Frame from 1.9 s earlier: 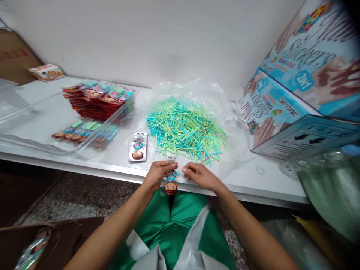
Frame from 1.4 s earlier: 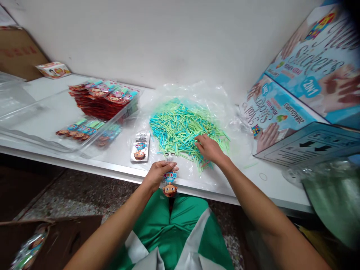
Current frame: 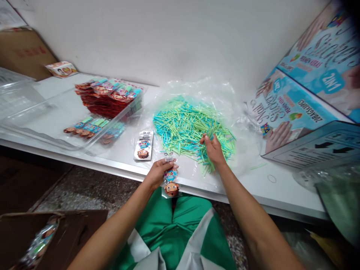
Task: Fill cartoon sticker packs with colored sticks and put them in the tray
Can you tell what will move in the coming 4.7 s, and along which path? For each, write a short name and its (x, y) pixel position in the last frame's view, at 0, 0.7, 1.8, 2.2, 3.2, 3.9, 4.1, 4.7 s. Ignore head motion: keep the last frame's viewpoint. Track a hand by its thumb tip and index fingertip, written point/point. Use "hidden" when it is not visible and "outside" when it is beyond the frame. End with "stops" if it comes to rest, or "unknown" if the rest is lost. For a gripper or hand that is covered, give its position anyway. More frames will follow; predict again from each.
cartoon sticker pack: (171, 179) (170, 167) (174, 154) (156, 177) (171, 153) (170, 173) (167, 178) (168, 172)
bunch of green and blue sticks: (210, 138) (199, 149) (191, 160) (176, 154) (181, 161) (187, 157) (188, 158) (182, 168)
left hand: (175, 163)/(176, 161) (174, 152)/(173, 148) (178, 141)/(177, 140) (158, 160)/(159, 159) (178, 145)/(180, 143) (175, 158)/(175, 159) (175, 162)/(177, 162) (178, 172)/(177, 171)
right hand: (206, 137)/(202, 136) (197, 149)/(193, 153) (189, 161)/(186, 164) (174, 156)/(176, 157) (180, 166)/(177, 164) (185, 162)/(184, 165) (186, 162)/(187, 165) (184, 175)/(188, 174)

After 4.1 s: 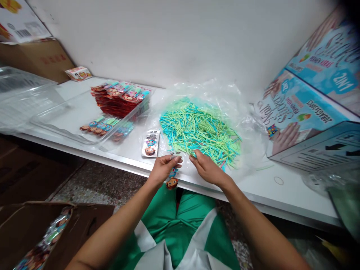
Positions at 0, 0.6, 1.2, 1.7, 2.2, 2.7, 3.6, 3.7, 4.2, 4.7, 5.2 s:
cartoon sticker pack: (173, 173) (174, 167) (176, 167) (186, 171) (182, 193) (182, 194) (185, 195) stops
bunch of green and blue sticks: (193, 154) (187, 164) (190, 163) (188, 170) (191, 174) (187, 167) (190, 170) stops
left hand: (181, 158)/(182, 159) (183, 167)/(183, 166) (184, 167)/(184, 169) (187, 174)/(190, 171) (199, 180)/(197, 182) (193, 174)/(195, 176) (194, 174)/(197, 178) (195, 174)/(197, 179) stops
right hand: (191, 158)/(192, 161) (189, 170)/(192, 170) (192, 169)/(195, 170) (194, 173)/(184, 157) (185, 157)/(187, 161) (192, 167)/(192, 170) (195, 167)/(193, 167) (194, 167)/(192, 167) (193, 167)/(192, 169) (192, 166)/(192, 169) (194, 169)/(191, 170)

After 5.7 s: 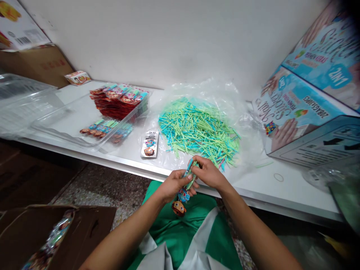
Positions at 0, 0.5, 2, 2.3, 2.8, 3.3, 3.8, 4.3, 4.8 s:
cartoon sticker pack: (183, 195) (182, 191) (182, 165) (182, 166) (183, 169) (182, 170) (179, 162) (82, 106) hidden
bunch of green and blue sticks: (191, 172) (190, 172) (184, 161) (183, 161) (183, 161) (183, 165) (181, 158) (83, 96) hidden
left hand: (194, 176)/(195, 180) (193, 176)/(194, 180) (186, 170)/(188, 168) (186, 172)/(189, 168) (187, 175)/(190, 173) (187, 173)/(189, 172) (185, 172)/(186, 165) (89, 110)/(82, 102) (89, 111)/(74, 104)
right hand: (193, 169)/(190, 169) (189, 157)/(184, 157) (195, 153)/(192, 155) (191, 155)/(187, 154) (191, 155)/(188, 155) (184, 156)/(184, 158) (186, 153)/(183, 153) (194, 146)/(192, 144) (194, 141)/(192, 141)

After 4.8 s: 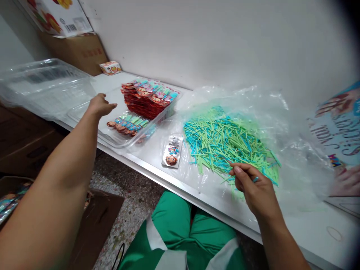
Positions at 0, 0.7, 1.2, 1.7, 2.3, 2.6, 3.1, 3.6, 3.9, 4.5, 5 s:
cartoon sticker pack: hidden hidden (125, 123) (125, 123) (125, 122) (125, 123) (118, 120) stops
cartoon sticker pack: (173, 151) (173, 151) (173, 151) (173, 151) (173, 151) (173, 151) (173, 151) (173, 151) (173, 152) (205, 198) (202, 200)
left hand: (119, 106)/(106, 96) (119, 113)/(117, 114) (125, 127)/(129, 122) (128, 126)/(131, 119) (126, 125)/(133, 119) (132, 125)/(133, 120) (135, 103)/(133, 98) (174, 146)/(165, 144) (169, 144)/(167, 145) (210, 184)/(210, 181) (211, 185)/(210, 184)
right hand: (237, 169)/(231, 165) (228, 179)/(221, 179) (220, 164)/(218, 169) (223, 169)/(220, 172) (221, 165)/(218, 167) (219, 166)/(217, 169) (212, 163)/(210, 165) (210, 179)/(207, 183) (216, 187)/(212, 190) (212, 191)/(210, 194) (233, 190)/(229, 194)

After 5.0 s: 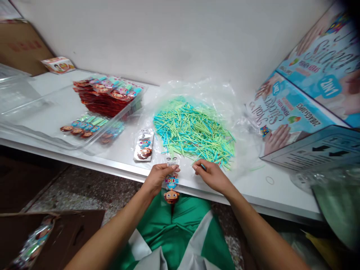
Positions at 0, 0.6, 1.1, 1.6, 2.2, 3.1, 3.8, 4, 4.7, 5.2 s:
cartoon sticker pack: (172, 181) (164, 179) (163, 180) (164, 180) (164, 179) (173, 153) (169, 178) (173, 184) (171, 191) (170, 186)
bunch of green sticks: hidden hidden (186, 142) (196, 140) (185, 159) (191, 163) (190, 162) (188, 162) (184, 168) (183, 170)
left hand: (177, 166)/(178, 167) (169, 164)/(170, 166) (169, 165)/(170, 166) (169, 165)/(170, 166) (168, 166)/(170, 166) (183, 146)/(184, 144) (177, 165)/(178, 166) (181, 169)/(182, 172) (183, 175)/(184, 177) (182, 177)/(181, 180)
right hand: (195, 166)/(194, 170) (178, 150)/(179, 148) (186, 145)/(188, 146) (191, 143)/(189, 137) (183, 163)/(183, 152) (187, 167)/(185, 164) (188, 165)/(186, 166) (187, 166)/(185, 166) (185, 172)/(186, 176) (185, 178)/(181, 174)

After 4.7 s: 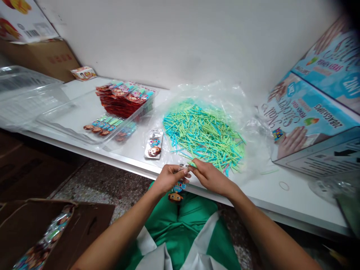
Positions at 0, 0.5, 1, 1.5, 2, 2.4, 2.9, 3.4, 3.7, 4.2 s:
cartoon sticker pack: (178, 186) (177, 182) (183, 176) (176, 195) (178, 196) (180, 197) (184, 199) (185, 200) stops
bunch of green sticks: (192, 165) (191, 166) (189, 174) (188, 175) (188, 167) (190, 167) (192, 169) (194, 173) stops
left hand: (190, 171)/(191, 173) (189, 173)/(188, 176) (184, 175)/(189, 172) (193, 180)/(192, 185) (190, 172)/(192, 179) (192, 172)/(194, 179) (195, 171)/(198, 178) (196, 173)/(199, 179) (196, 173)/(198, 179) (196, 174)/(199, 182)
right hand: (192, 169)/(194, 173) (192, 174)/(188, 171) (195, 179)/(186, 166) (192, 175)/(187, 168) (193, 161)/(191, 166) (195, 168)/(194, 169) (198, 168)/(196, 168) (198, 170)/(197, 169) (198, 168)/(195, 164) (197, 169)/(196, 166)

